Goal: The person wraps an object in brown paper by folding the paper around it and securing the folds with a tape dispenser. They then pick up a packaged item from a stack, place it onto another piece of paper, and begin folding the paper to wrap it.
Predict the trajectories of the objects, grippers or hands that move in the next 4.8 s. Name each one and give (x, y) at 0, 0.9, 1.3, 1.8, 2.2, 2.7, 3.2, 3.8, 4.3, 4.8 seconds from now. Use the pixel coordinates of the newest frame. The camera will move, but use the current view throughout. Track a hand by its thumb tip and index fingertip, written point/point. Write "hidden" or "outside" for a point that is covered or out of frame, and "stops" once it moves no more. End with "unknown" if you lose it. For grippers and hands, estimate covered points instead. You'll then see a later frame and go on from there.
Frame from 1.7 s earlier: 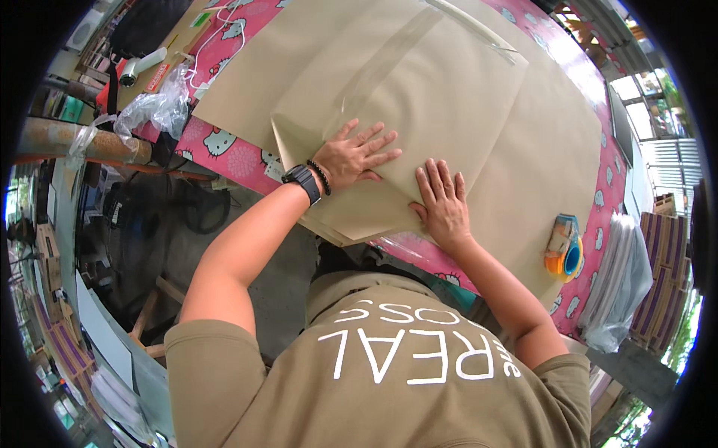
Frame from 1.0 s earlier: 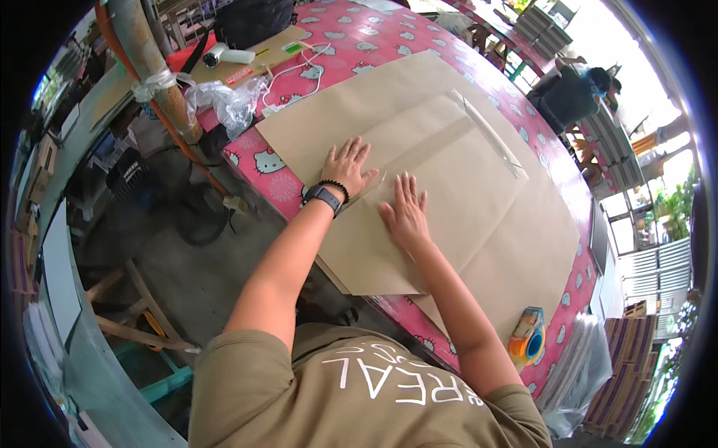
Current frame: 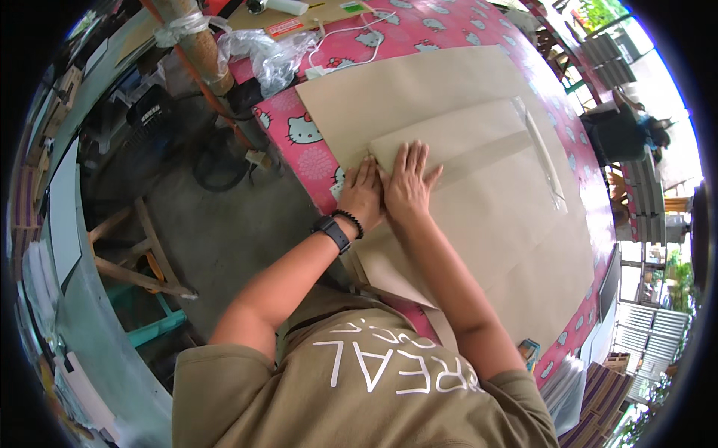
brown paper-wrapped package: (466, 196) (470, 203) (467, 204) (469, 197) (469, 197) (472, 199) (475, 204) (477, 212) (490, 203) (479, 200)
left hand: (386, 202)/(378, 166) (414, 251)/(390, 189) (413, 245)/(388, 185) (396, 234)/(398, 201) (367, 200)/(387, 200) (335, 238)/(386, 193) (349, 228)/(393, 218) (399, 195)/(405, 196) (417, 192)/(409, 182) (401, 165)/(379, 141)
right hand: (386, 170)/(409, 145) (429, 275)/(457, 252) (390, 296)/(408, 266) (388, 277)/(410, 257) (389, 261)/(413, 251) (390, 260)/(415, 250) (395, 256)/(413, 247) (435, 303)/(435, 293) (447, 273)/(454, 277) (451, 243)/(457, 253)

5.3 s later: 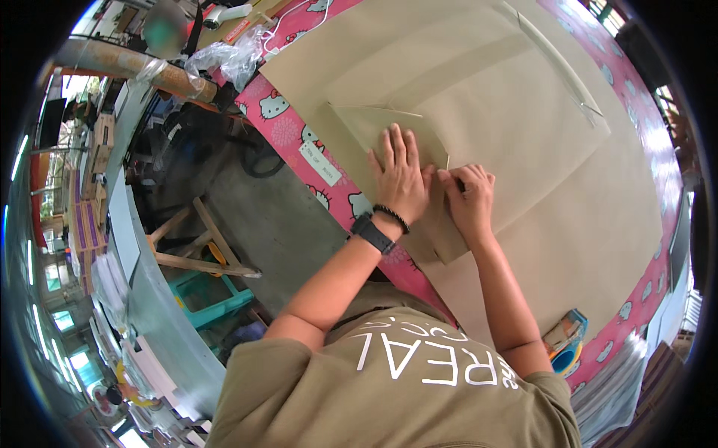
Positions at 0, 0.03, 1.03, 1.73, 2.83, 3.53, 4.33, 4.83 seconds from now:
brown paper-wrapped package: (471, 129) (473, 128) (468, 121) (447, 85) (468, 103) (466, 88) (465, 119) (472, 114)
blue and orange tape dispenser: (564, 342) (564, 342) (497, 194) (443, 149) (443, 163) (449, 160) (518, 325) (493, 317)
left hand: (435, 169)/(406, 132) (442, 169)/(410, 130) (418, 143)/(419, 111) (425, 87)/(417, 116) (389, 90)/(369, 76) (410, 110)/(412, 87) (490, 225)/(486, 174) (476, 252)/(487, 228)
right hand: (452, 176)/(456, 177) (457, 176)/(459, 175) (484, 276)/(550, 168) (442, 191)/(467, 121) (409, 138)/(437, 118) (415, 141)/(436, 120) (500, 314)/(508, 279) (472, 342)/(515, 316)

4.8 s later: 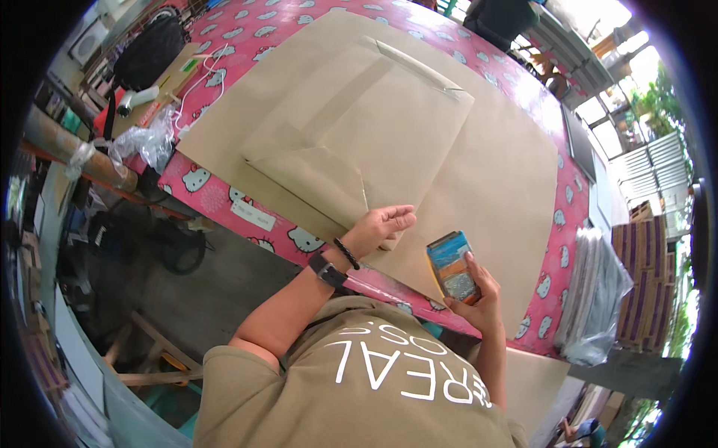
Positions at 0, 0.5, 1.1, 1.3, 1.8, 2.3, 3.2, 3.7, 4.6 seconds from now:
blue and orange tape dispenser: (452, 269) (389, 242) (421, 212) (418, 211) (418, 211) (437, 202) (399, 186) (292, 105) (516, 245)
left hand: (410, 227)/(409, 210) (364, 204)/(368, 211) (323, 139)/(312, 127) (301, 130)/(283, 103) (287, 121)/(275, 103) (380, 176)/(380, 153) (373, 271)/(380, 264) (242, 217)/(249, 210) (337, 168)/(331, 141)
right hand: (448, 297)/(467, 252) (402, 279)/(397, 223) (399, 200)/(401, 177) (396, 201)/(398, 180) (391, 199)/(399, 176) (392, 192)/(400, 175) (393, 198)/(423, 150) (291, 115)/(303, 71) (484, 249)/(503, 231)

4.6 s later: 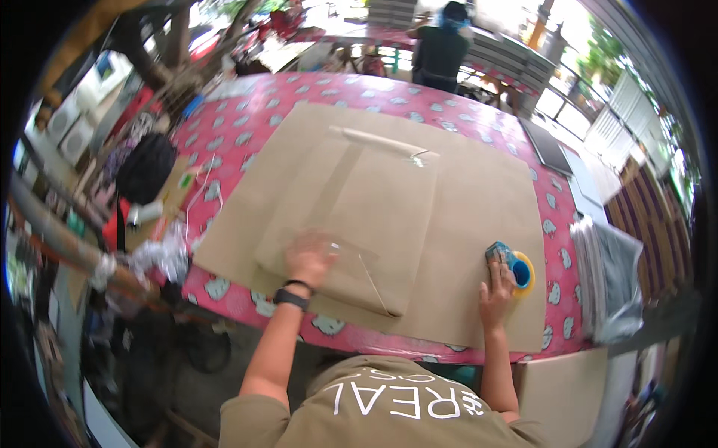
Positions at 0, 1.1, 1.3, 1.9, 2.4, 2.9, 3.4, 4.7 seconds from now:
brown paper-wrapped package: (353, 213) (383, 163) (387, 178) (603, 384) (560, 401) (571, 403) (570, 394) (570, 394)
plastic-wrapped black item: (615, 274) (615, 274) (615, 274) (615, 274) (615, 274) (615, 274) (619, 277) (579, 352)
left hand: (336, 256)/(324, 232) (230, 203)/(244, 192) (221, 190)/(238, 175) (596, 280)/(588, 278) (559, 337)/(545, 338) (531, 353)/(521, 355) (479, 315)/(479, 315) (577, 308)/(569, 314)
right hand: (483, 284)/(494, 262) (448, 260)/(503, 237) (441, 260)/(454, 239) (590, 440)/(581, 437) (556, 440)/outside (571, 429)/(578, 434) (600, 312)/(594, 321) outside/(550, 443)

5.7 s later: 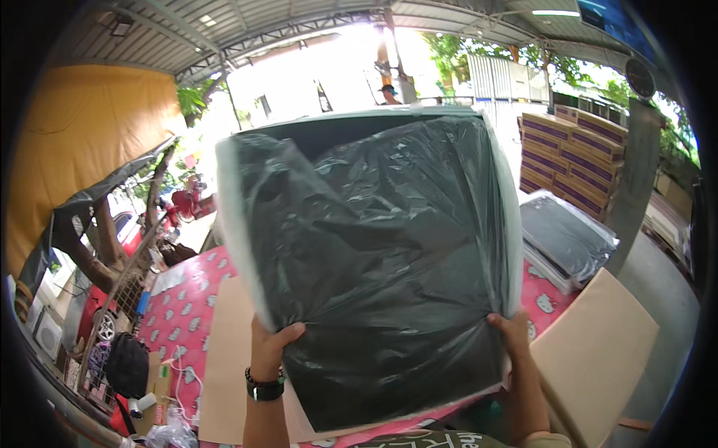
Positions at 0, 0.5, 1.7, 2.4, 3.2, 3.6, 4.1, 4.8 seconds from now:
blue and orange tape dispenser: (453, 313) (453, 313) (453, 313) (453, 313) (453, 313) (453, 313) (457, 314) (548, 280)
plastic-wrapped black item: (376, 263) (306, 307) (265, 299) (282, 296) (303, 323) (321, 343) (328, 338) (330, 337)
left hand: (301, 327)/(290, 299) (247, 375)/(239, 359) (144, 284)/(150, 279) (191, 362)/(189, 341) (265, 365)/(255, 363) (290, 373)/(277, 387) (288, 359)/(278, 374) (285, 359)/(271, 374)
right hand: (487, 317)/(497, 300) (405, 349)/(411, 333) (373, 196)/(365, 189) (413, 317)/(411, 277) (374, 340)/(383, 329) (379, 353)/(389, 347) (442, 309)/(469, 295) (533, 270)/(539, 267)

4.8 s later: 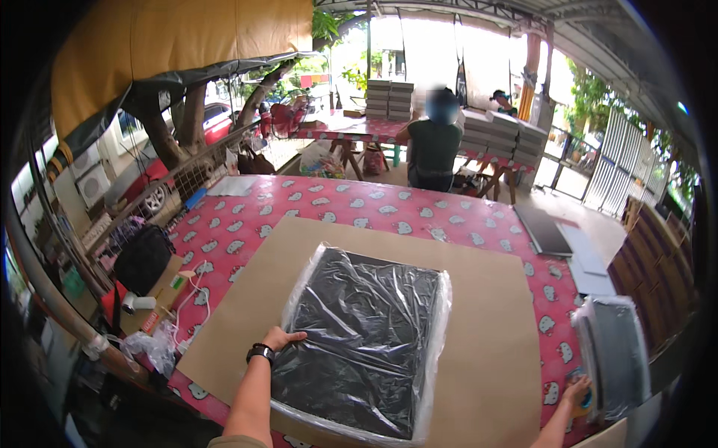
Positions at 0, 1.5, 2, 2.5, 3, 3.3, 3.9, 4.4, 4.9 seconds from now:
plastic-wrapped black item: (361, 338) (342, 341) (308, 318) (313, 323) (307, 311) (308, 302) stops
brown paper sheet: (471, 342) (420, 322) (373, 332) (379, 335) (376, 330) (375, 336) (371, 334) (372, 332) (369, 340)
left hand: (302, 336)/(280, 338) (304, 333)/(287, 338) (309, 334)/(293, 343) (314, 335)/(300, 345) (311, 328)/(295, 335) (321, 320)/(292, 297) (320, 328)/(302, 308) (321, 326)/(302, 311) (317, 327)/(303, 314)
right hand: (575, 375)/(581, 374) (379, 347)/(384, 353) (309, 341)/(318, 348) (314, 347)/(321, 355) (307, 342)/(312, 347) (296, 350)/(310, 352) (440, 338)/(438, 339) (434, 333)/(437, 341) (441, 286)/(444, 296)

